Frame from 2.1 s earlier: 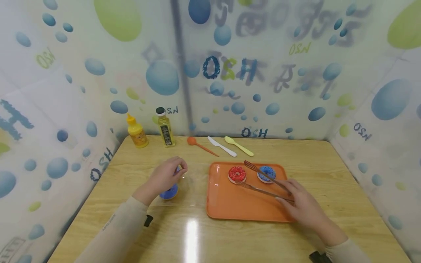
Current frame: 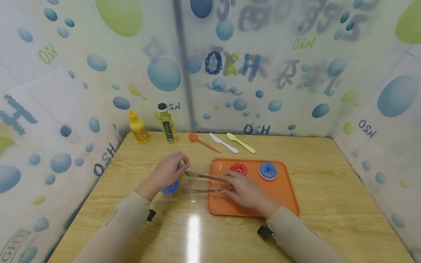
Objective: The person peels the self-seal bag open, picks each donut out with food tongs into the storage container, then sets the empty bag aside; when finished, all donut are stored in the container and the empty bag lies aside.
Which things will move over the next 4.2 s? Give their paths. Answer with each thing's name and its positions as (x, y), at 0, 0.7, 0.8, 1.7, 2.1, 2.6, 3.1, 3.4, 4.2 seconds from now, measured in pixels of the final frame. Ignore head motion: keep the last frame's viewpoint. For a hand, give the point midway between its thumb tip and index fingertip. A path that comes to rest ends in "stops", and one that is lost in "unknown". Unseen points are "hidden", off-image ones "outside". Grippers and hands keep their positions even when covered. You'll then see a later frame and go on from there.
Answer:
brown food tongs: (212, 184) (203, 184) (203, 184) (211, 186) (225, 187) (238, 189) (256, 190) (270, 193) (295, 195)
blue frosted donut: (170, 187) (170, 187) (170, 187) (179, 186) (190, 185) (205, 184) (222, 184) (235, 186) (257, 189)
right hand: (214, 187) (205, 186) (205, 186) (216, 188) (228, 189) (242, 192) (261, 194) (276, 198) (302, 199)

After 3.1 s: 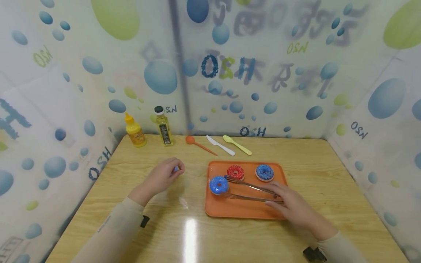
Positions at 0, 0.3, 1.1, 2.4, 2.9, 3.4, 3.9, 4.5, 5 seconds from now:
brown food tongs: (253, 191) (267, 194) (291, 196) (305, 196) (285, 187) (255, 189) (230, 189) (210, 184) (201, 180)
blue frosted donut: (219, 186) (232, 187) (254, 190) (267, 193) stops
right hand: (258, 195) (273, 198) (298, 199) (313, 200) (290, 192) (261, 194) (237, 195) (216, 189) (205, 183)

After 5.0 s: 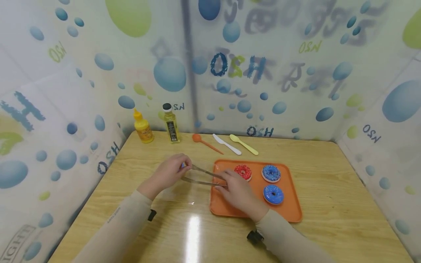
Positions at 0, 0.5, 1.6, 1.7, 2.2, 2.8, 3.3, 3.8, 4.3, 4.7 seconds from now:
brown food tongs: (207, 178) (205, 177) (207, 180) (208, 180) (226, 187) (241, 192) (257, 198) (268, 202) (271, 204) (274, 198)
blue frosted donut: hidden hidden (183, 172) (183, 174) (193, 179) (206, 184) (220, 188) (233, 192) stops
left hand: (187, 168) (188, 167) (186, 168) (186, 168) (184, 169) (181, 170) (178, 170) stops
right hand: (211, 182) (207, 179) (209, 183) (212, 184) (228, 191) (244, 196) (260, 201) (274, 207) (276, 208) (278, 204)

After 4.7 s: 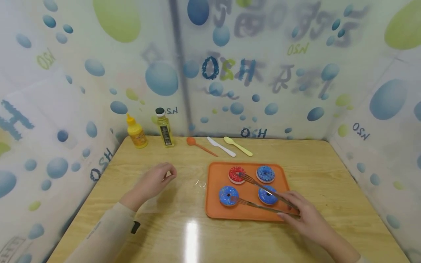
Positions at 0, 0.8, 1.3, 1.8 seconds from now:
brown food tongs: (268, 198) (294, 174) (308, 172) (315, 175)
right hand: (272, 204) (300, 182) (314, 182) (321, 184)

